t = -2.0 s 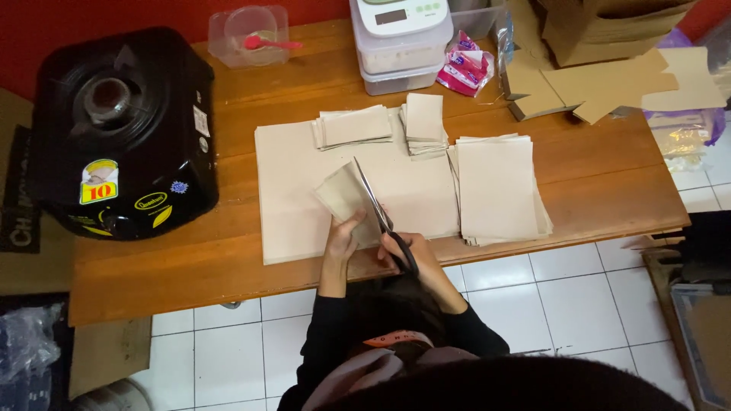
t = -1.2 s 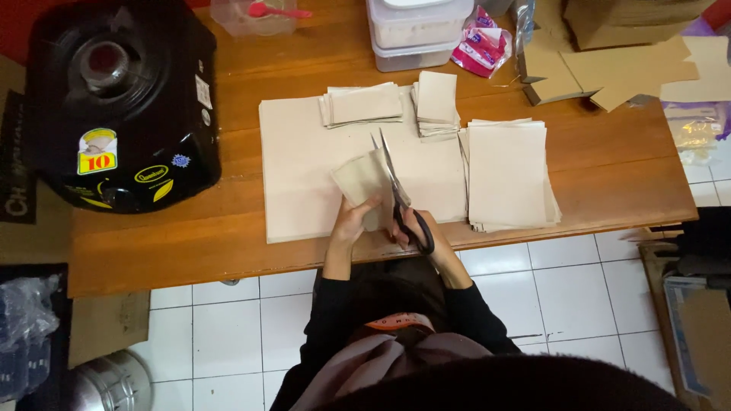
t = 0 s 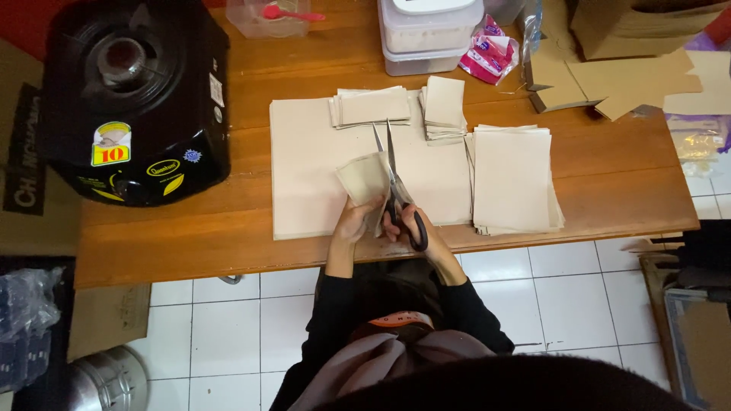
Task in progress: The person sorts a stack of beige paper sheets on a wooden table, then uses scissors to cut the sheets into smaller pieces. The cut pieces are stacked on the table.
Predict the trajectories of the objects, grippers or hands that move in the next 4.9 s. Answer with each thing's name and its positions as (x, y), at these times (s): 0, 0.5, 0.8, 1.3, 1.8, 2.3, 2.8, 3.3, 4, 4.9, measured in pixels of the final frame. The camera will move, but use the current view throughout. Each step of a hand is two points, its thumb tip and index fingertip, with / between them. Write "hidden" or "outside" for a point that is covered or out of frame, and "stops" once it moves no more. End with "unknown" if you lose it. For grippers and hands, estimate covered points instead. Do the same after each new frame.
black-handled scissors: (397, 188) (396, 187) (393, 186) (449, 185) (416, 198) (431, 201) stops
bundle of beige paper sheets: (364, 183) (367, 182) (362, 185) (362, 186) (336, 184) (349, 178) (377, 167) (381, 173) (398, 195) (385, 200)
left hand: (388, 200)/(381, 183) (384, 193)/(379, 174) (381, 196)/(370, 172) (372, 196)/(361, 175) (350, 186)/(332, 175) (368, 187)/(348, 186) (334, 181)/(333, 179) (359, 181)/(353, 169) (372, 189)/(376, 182) (374, 185)/(362, 162)
right hand: (408, 200)/(383, 227) (409, 195)/(378, 222) (408, 197)/(379, 222) (422, 191)/(441, 198) (444, 207)/(444, 202) (377, 191)/(385, 188) (395, 175)/(398, 175) (400, 186)/(404, 186) (419, 195)/(423, 190) (422, 219)/(402, 216)

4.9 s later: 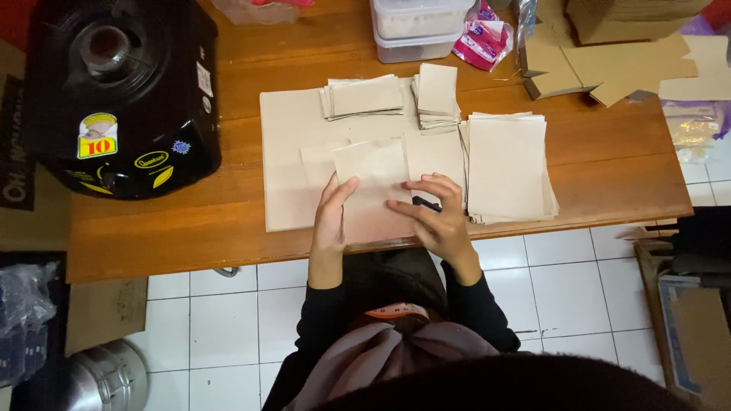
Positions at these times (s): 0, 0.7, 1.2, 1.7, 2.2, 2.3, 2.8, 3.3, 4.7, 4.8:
black-handled scissors: (423, 192) (423, 192) (423, 192) (423, 192) (423, 192) (423, 192) (423, 192) (423, 192) (400, 244) (400, 244)
bundle of beige paper sheets: (375, 190) (379, 178) (380, 179) (379, 180) (393, 175) (390, 175) (380, 205) (377, 211) (333, 165) (332, 165)
left hand: (364, 174)/(351, 152) (370, 172)/(375, 162) (362, 170)/(371, 166) (360, 170)/(368, 164) (391, 190)/(386, 194) (387, 189)/(381, 193) (372, 218)/(361, 178) (386, 209)/(384, 204) (333, 156)/(339, 155) (332, 155)/(339, 154)
right hand: (412, 208)/(391, 205) (402, 171)/(416, 195) (398, 174)/(416, 172) (405, 176)/(398, 184) (394, 180)/(405, 181) (392, 185)/(403, 181) (385, 199)/(402, 215) (394, 183)/(403, 217) (402, 269)/(398, 263) (403, 265)/(399, 265)

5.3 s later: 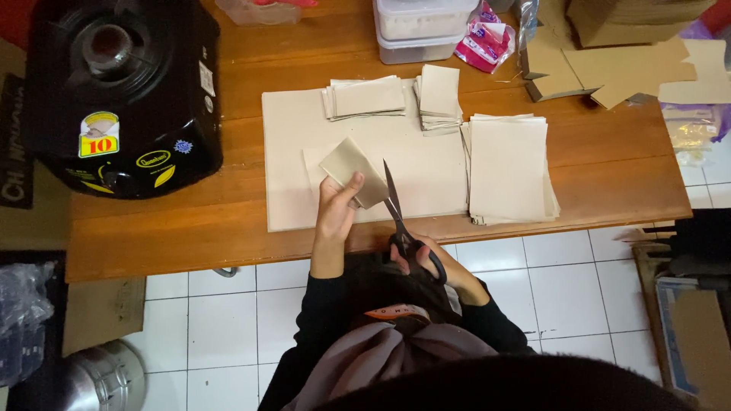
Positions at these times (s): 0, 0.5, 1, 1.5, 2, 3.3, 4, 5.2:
black-handled scissors: (401, 228) (396, 228) (398, 227) (392, 223) (388, 223) (390, 201) (424, 188) (407, 162)
bundle of beige paper sheets: (354, 174) (344, 174) (345, 171) (347, 176) (344, 174) (362, 188) (343, 160) (364, 122)
left hand: (358, 170)/(358, 160) (351, 172)/(351, 160) (354, 176)/(345, 171) (366, 171)/(357, 168) (358, 173)/(349, 159) (375, 190)/(371, 171) (355, 155)/(339, 142) (375, 111)/(364, 103)
right hand: (419, 244)/(388, 257) (411, 244)/(394, 262) (396, 240)/(397, 260) (404, 234)/(388, 259) (390, 236)/(395, 263) (390, 211)/(383, 242) (441, 212)/(455, 191) (380, 122)/(388, 113)

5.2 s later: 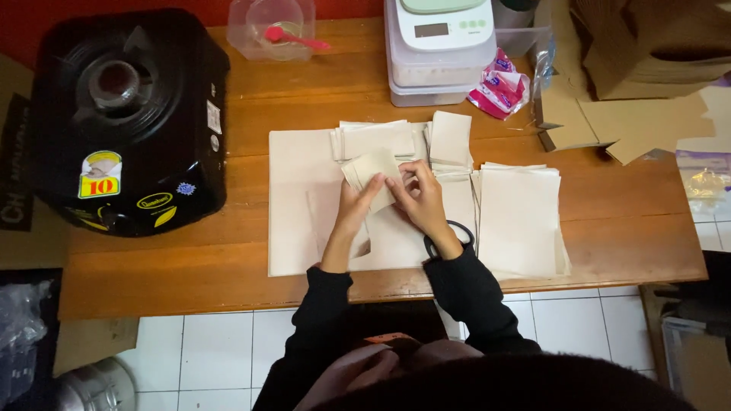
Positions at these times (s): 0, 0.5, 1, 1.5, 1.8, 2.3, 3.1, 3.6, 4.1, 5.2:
bundle of beige paper sheets: (373, 178) (384, 171) (389, 168) (393, 167) (384, 170) (384, 169) (386, 170) (392, 166) (375, 167) (392, 170)
left hand: (386, 171)/(374, 158) (386, 177)/(374, 160) (382, 172)/(368, 158) (378, 168)/(362, 162) (381, 172)/(363, 159) (384, 167)/(358, 160) (374, 167)/(359, 166) (368, 168)/(359, 163) (381, 168)/(371, 154) (382, 174)/(371, 160)
right hand: (390, 179)/(399, 170) (398, 176)/(410, 168) (406, 170)/(417, 166) (416, 166)/(427, 165) (400, 174)/(414, 162) (403, 174)/(413, 163) (407, 170)/(417, 165) (417, 168)/(428, 168) (380, 195)/(378, 178) (407, 167)/(416, 168)

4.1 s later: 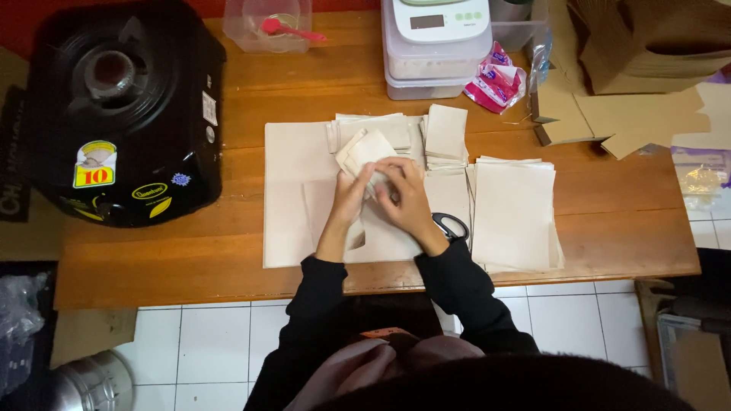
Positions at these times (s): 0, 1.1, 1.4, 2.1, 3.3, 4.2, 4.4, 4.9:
bundle of beige paper sheets: (370, 158) (387, 160) (396, 157) (383, 169) (459, 123) (443, 130) stops
left hand: (376, 159)/(366, 146) (378, 164)/(367, 151) (378, 165)/(378, 148) (368, 170)/(372, 159) (367, 165)/(363, 149) (367, 168)/(373, 159) stops
right hand: (375, 185)/(373, 167) (402, 158)/(411, 159) (396, 161)/(411, 144) (379, 182)/(390, 160) (454, 136)/(490, 116) (445, 142)/(468, 118) (426, 137)/(483, 107) (422, 153)/(472, 117)

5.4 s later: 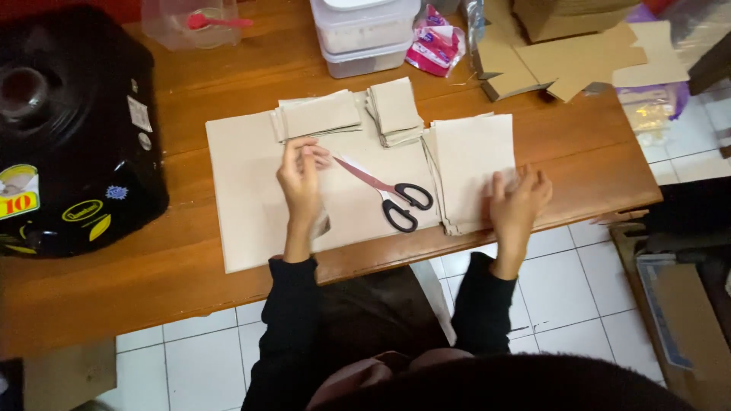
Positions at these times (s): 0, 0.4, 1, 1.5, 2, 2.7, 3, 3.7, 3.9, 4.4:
bundle of beige paper sheets: (287, 205) (287, 205) (288, 203) (337, 218) (329, 216) (353, 236) (344, 213) (321, 224) (324, 230) (347, 238)
left hand: (305, 146)/(317, 144) (255, 216)/(244, 211) (294, 218)/(261, 204) (334, 231)/(310, 206) (330, 221)/(321, 202) (346, 241)/(340, 212) (324, 227)/(321, 210) (302, 224)/(302, 206) (309, 227)/(306, 211) (332, 233)/(335, 222)
right hand: (495, 177)/(525, 165) (377, 211)/(376, 193) (307, 208)/(313, 190) (355, 222)/(359, 205) (357, 230)/(361, 211) (373, 213)/(377, 191) (381, 212)/(380, 196) (343, 239)/(319, 239) (356, 235)/(341, 221) (352, 226)/(352, 214)

